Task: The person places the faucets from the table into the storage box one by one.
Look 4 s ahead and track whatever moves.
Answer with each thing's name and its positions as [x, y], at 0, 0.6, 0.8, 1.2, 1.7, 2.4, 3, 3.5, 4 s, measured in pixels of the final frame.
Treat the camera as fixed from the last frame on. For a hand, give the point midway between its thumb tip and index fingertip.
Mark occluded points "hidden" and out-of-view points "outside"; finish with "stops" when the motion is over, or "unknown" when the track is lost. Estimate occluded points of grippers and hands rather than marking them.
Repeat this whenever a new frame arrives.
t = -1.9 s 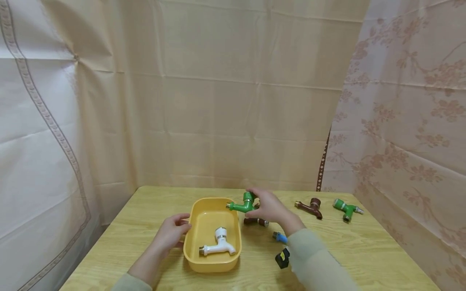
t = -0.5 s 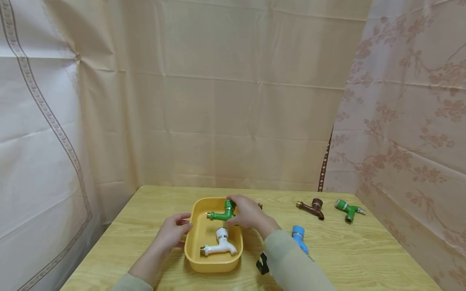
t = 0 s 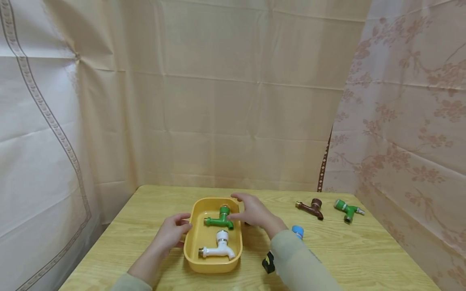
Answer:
right hand: [230, 206] [246, 195] [254, 191] [266, 187] [281, 184] [302, 186] [317, 191] [328, 196] [338, 203]

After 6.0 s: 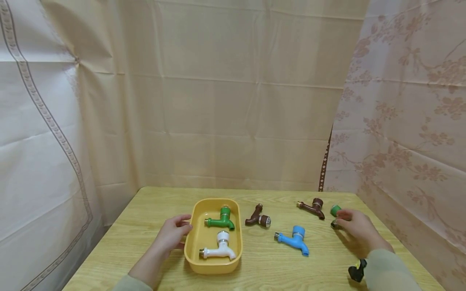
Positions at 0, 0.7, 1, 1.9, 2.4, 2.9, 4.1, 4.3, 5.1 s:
green faucet with metal nozzle: [339, 217] [337, 224] [340, 225] [338, 224] [337, 227] [335, 228] [332, 229] [332, 228] [331, 218]
right hand: [336, 216] [334, 214] [336, 206] [337, 218] [334, 222] [333, 223] [333, 225] [334, 223] [334, 215]

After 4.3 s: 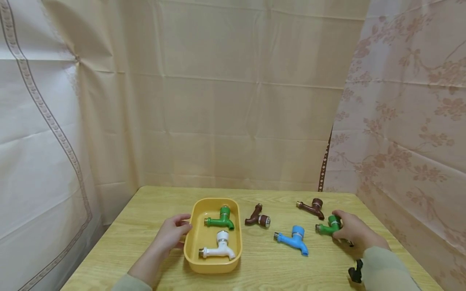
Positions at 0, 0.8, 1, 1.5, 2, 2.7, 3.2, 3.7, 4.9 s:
green faucet with metal nozzle: [331, 228] [331, 218] [329, 215] [321, 212] [314, 207] [303, 203] [292, 200] [280, 200] [259, 200]
right hand: [333, 224] [333, 215] [331, 213] [324, 208] [316, 203] [304, 200] [293, 197] [282, 195] [260, 196]

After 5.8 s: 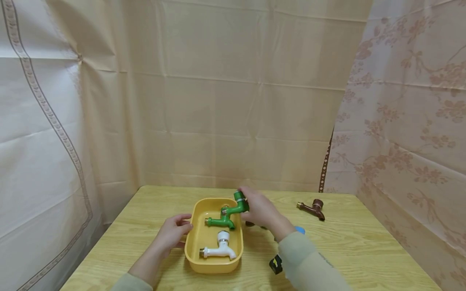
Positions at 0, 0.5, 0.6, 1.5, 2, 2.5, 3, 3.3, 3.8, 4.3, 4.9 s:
green faucet with metal nozzle: [238, 207] [227, 212] [226, 213] [220, 217] [218, 226] stops
right hand: [240, 202] [228, 208] [227, 208] [220, 211] [218, 216] [222, 211] [231, 204] [237, 200] [250, 199] [263, 204] [276, 207]

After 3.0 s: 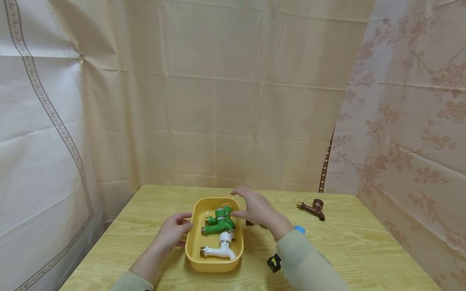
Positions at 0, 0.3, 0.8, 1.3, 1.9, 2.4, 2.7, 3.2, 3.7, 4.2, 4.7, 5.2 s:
blue faucet: [299, 230] [299, 230] [299, 230] [299, 230] [299, 230] [299, 230] [299, 230] [299, 230] [299, 230] [299, 230] [298, 243] [298, 244]
right hand: [232, 204] [238, 199] [250, 198] [263, 204] [276, 207] [283, 212] [286, 217] [290, 223] [292, 231] [291, 234] [292, 237] [293, 238]

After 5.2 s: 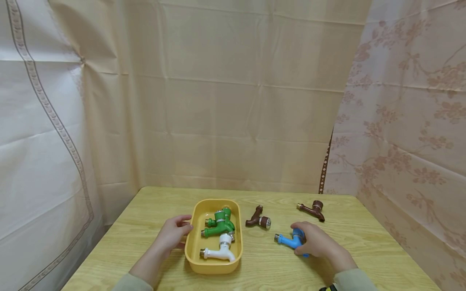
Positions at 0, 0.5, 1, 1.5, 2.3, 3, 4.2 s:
blue faucet: [295, 242] [295, 243] [295, 243] [295, 241] [296, 234] [292, 233] [273, 220]
right hand: [293, 239] [293, 239] [293, 239] [293, 237] [295, 230] [292, 229] [271, 216]

